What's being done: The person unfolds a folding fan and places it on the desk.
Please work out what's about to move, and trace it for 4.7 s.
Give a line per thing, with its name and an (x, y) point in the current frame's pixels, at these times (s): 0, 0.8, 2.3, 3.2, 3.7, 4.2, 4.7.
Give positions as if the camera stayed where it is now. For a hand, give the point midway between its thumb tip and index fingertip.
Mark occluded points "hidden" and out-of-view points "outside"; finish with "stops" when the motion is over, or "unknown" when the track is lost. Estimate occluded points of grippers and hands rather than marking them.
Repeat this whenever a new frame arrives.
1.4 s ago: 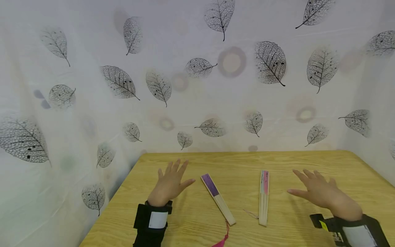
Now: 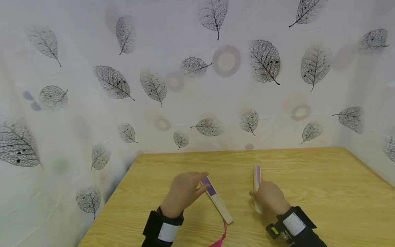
pink and pale green folding fan: (257, 187) (228, 159) (230, 160) (231, 159) stops
left hand: (209, 181) (230, 172) (231, 166) (229, 165) stops
right hand: (255, 196) (234, 179) (234, 172) (234, 172) (236, 173) stops

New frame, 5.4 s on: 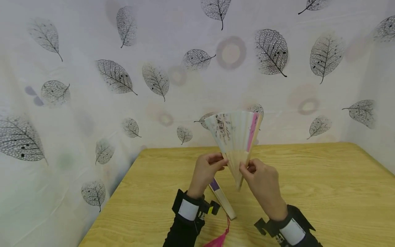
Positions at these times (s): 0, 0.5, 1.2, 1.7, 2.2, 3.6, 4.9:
pink and pale green folding fan: (236, 150) (237, 149) (237, 145) (237, 144) (237, 142) (238, 138) (237, 134)
left hand: (227, 159) (227, 159) (225, 157) (224, 156) (223, 155) (220, 152) (217, 150)
right hand: (244, 167) (245, 167) (246, 166) (246, 165) (247, 164) (249, 162) (252, 159)

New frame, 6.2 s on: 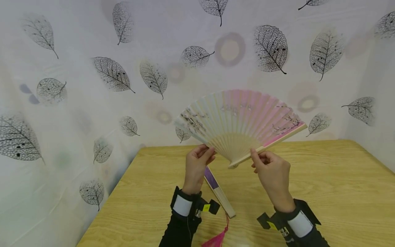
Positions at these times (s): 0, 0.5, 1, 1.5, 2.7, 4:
pink and pale green folding fan: (236, 128) (236, 128) (236, 126) (237, 124) (238, 122) (235, 120)

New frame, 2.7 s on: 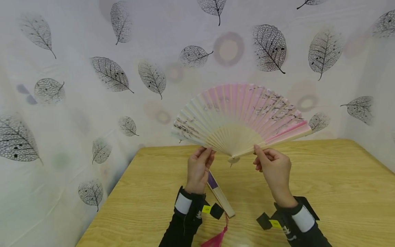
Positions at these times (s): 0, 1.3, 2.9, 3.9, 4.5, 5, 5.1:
pink and pale green folding fan: (236, 121) (234, 120) hidden (298, 169) stops
purple folding fan with red tassel: (217, 191) (217, 191) (217, 191) (216, 190) (222, 155) (223, 150) (223, 150)
left hand: (210, 147) (208, 146) (261, 162) (206, 155) (223, 158) (223, 152) (223, 152)

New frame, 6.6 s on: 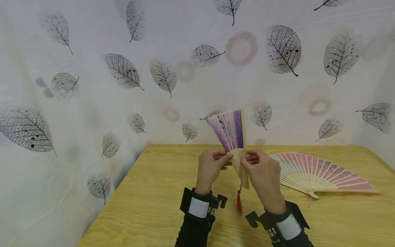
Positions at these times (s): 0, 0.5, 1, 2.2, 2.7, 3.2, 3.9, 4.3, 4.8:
purple folding fan with red tassel: (236, 148) (238, 146) (238, 145) (238, 142) (239, 141) (239, 140) (237, 139) (237, 137) (235, 134)
left hand: (232, 154) (231, 153) (231, 152) (227, 151) (225, 149) (224, 150) (222, 148) (220, 148) (217, 146)
right hand: (245, 156) (247, 155) (248, 154) (251, 156) (253, 154) stops

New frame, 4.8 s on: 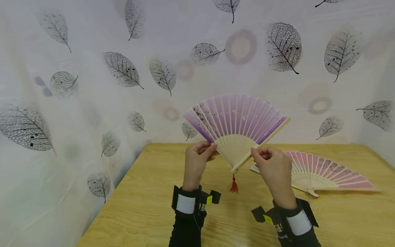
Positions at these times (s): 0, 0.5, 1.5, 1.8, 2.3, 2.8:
purple folding fan with red tassel: (235, 132) (234, 130) (233, 126) (234, 125) (231, 124) (219, 120)
left hand: (216, 145) (214, 143) (210, 142) (209, 141) (206, 140) (195, 140)
right hand: (254, 153) (255, 151) (254, 150) (255, 150) (253, 150) (244, 150)

